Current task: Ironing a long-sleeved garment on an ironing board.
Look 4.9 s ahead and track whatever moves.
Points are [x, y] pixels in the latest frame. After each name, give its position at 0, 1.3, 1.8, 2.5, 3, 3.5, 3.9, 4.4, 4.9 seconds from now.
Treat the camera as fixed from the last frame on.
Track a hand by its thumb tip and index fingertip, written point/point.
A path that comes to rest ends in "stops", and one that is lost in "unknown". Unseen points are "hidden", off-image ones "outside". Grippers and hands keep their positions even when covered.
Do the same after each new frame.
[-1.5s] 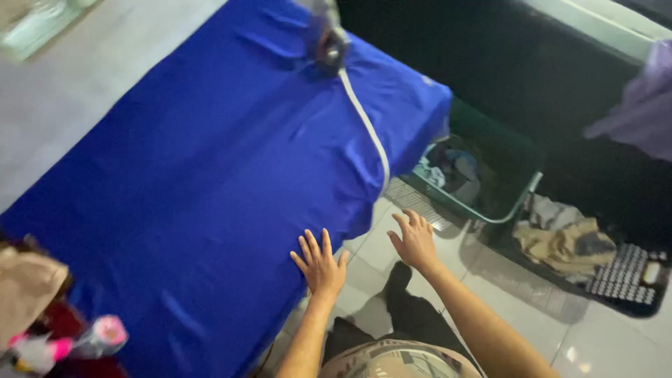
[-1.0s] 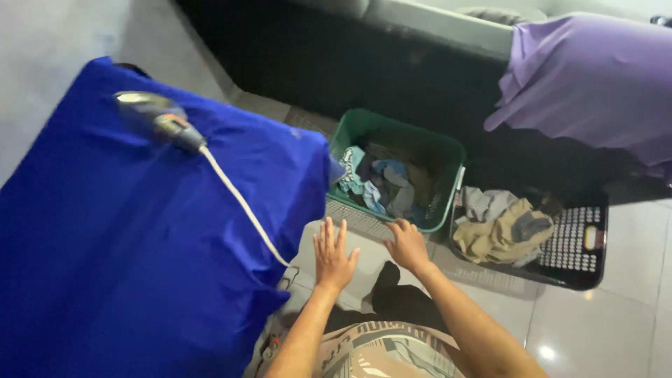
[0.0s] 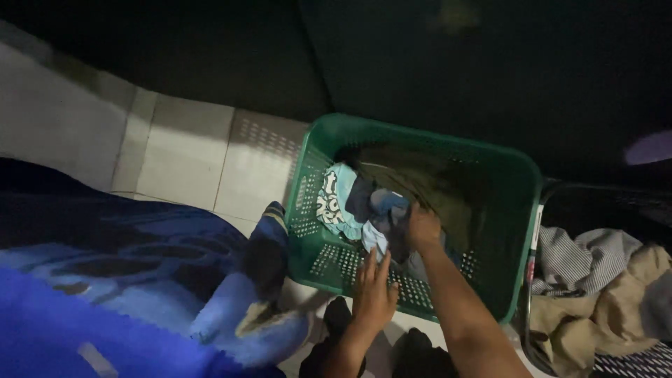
grey and teal long-sleeved shirt: [404, 226] [340, 324] outside outside outside outside outside outside outside
left hand: [395, 284]/[386, 251] [324, 329]/[290, 288] unknown
right hand: [415, 220]/[419, 198] outside/[410, 366] outside outside outside outside unknown

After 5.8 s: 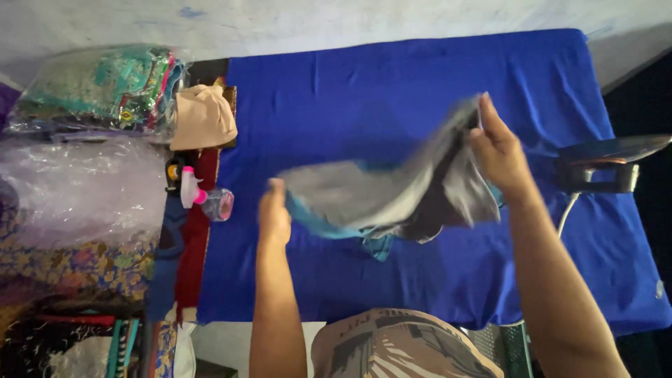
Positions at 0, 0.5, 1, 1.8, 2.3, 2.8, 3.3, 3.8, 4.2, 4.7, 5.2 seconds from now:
grey and teal long-sleeved shirt: [394, 197] [370, 174] [372, 158] [399, 172] [380, 170] [352, 177] [369, 165] [401, 159] [409, 151] [382, 163] [363, 186]
left hand: [295, 187]/[297, 208] [258, 199]/[264, 194] [265, 205]/[252, 198] [355, 179]/[322, 159] [296, 189]/[268, 175] [303, 222]/[293, 215] [342, 201]/[339, 194] [370, 181]/[371, 177] [338, 154]/[342, 149] [334, 194]/[333, 192] [348, 261]/[345, 252]
right hand: [476, 133]/[484, 100] [419, 210]/[419, 201] [373, 213]/[376, 183] [487, 225]/[488, 224] [463, 205]/[477, 194] [435, 162]/[444, 145] [477, 195]/[469, 178] [557, 185]/[549, 184] [529, 171]/[528, 162] [456, 221]/[467, 185] [460, 220]/[476, 209]

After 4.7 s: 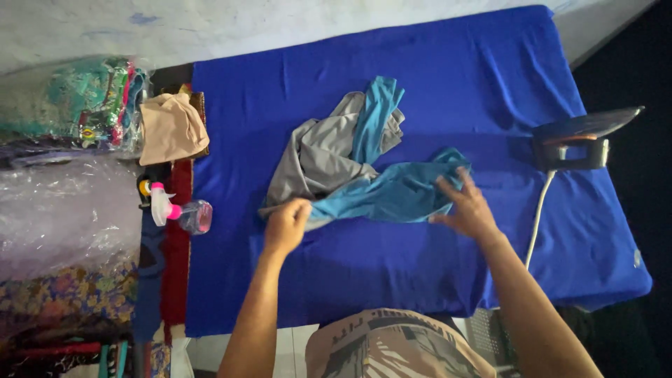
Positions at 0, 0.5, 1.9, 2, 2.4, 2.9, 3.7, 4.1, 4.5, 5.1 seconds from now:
grey and teal long-sleeved shirt: [352, 166] [336, 190] [355, 203] [364, 196] [370, 204] [308, 175] [302, 176] [295, 187] [299, 190] [306, 185]
left hand: [305, 204]/[304, 202] [328, 270]/[325, 260] [311, 170]/[307, 168] [321, 165]/[317, 163] [328, 155]/[324, 161] [184, 140]/[174, 139] [248, 223]/[236, 232] [217, 225]/[210, 232] [291, 247]/[263, 234] [335, 251]/[316, 230]
right hand: [433, 218]/[441, 180] [438, 215]/[453, 201] [361, 141]/[362, 127] [387, 157]/[389, 147] [404, 166]/[404, 165] [318, 100]/[324, 82] [349, 227]/[356, 216] [323, 290]/[312, 284] [358, 256]/[352, 242] [480, 199]/[488, 199]

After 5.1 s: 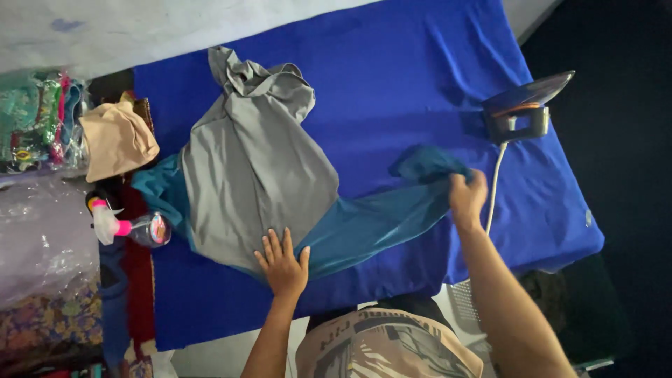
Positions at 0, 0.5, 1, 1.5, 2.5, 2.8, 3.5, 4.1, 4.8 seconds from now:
grey and teal long-sleeved shirt: [268, 184] [265, 186] [262, 190] [261, 187] [252, 182] [251, 182] [252, 164] [257, 189] [260, 183]
left hand: [306, 249]/[284, 230] [266, 263]/[233, 265] [254, 269]/[233, 272] [226, 270]/[221, 272] [219, 287]/[215, 289] [212, 279]/[214, 284] [198, 250]/[205, 266] [218, 280]/[214, 285] [301, 210]/[297, 195]
right hand: [445, 179]/[452, 178] [458, 190]/[469, 189] [473, 205]/[484, 203] [464, 190]/[470, 192] [462, 190]/[467, 199] [477, 179]/[476, 186] [479, 147]/[484, 164] [484, 221]/[490, 220] [472, 199]/[477, 192]

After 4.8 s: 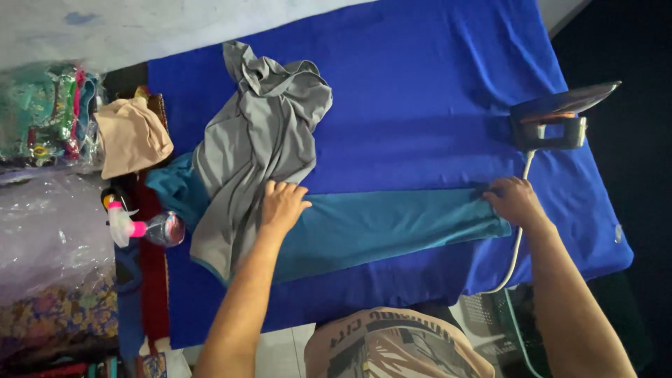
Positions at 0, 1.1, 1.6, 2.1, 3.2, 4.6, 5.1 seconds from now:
electric iron with white cord: [553, 119] [553, 119] [553, 119] [553, 119] [476, 184] [414, 206] [467, 192]
left hand: [310, 204]/[306, 189] [350, 233]/[341, 203] [366, 237]/[355, 206] [401, 223]/[387, 194] [390, 205]/[377, 179] [323, 211]/[312, 189] [320, 215]/[306, 192]
right hand: [486, 195]/[491, 188] [495, 197]/[512, 189] [468, 197]/[486, 176] [539, 149]/[579, 145] [467, 172]/[487, 173] [392, 211]/[409, 200] [457, 179]/[478, 181]

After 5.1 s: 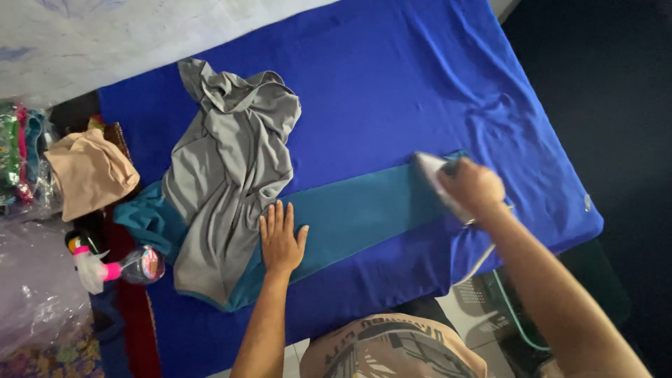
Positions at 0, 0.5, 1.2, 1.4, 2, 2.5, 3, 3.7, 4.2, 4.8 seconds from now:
electric iron with white cord: [449, 186] [392, 203] [310, 223] [299, 242] [270, 281] [324, 247] [325, 252] [322, 211] [283, 279] [407, 188]
left hand: [305, 226]/[288, 204] [299, 243]/[280, 220] [241, 284]/[223, 271] [218, 299]/[188, 307] [228, 306]/[224, 315] [225, 304]/[217, 308] [223, 307]/[215, 309] [223, 309]/[216, 308] [225, 305]/[219, 304] [233, 289]/[209, 277]
right hand: [439, 174]/[459, 174] [376, 206]/[387, 191] [295, 240]/[305, 221] [287, 258]/[293, 239] [262, 293]/[267, 275] [314, 262]/[322, 239] [314, 271]/[323, 244] [301, 212]/[319, 197] [270, 295]/[281, 275] [393, 178]/[411, 178]

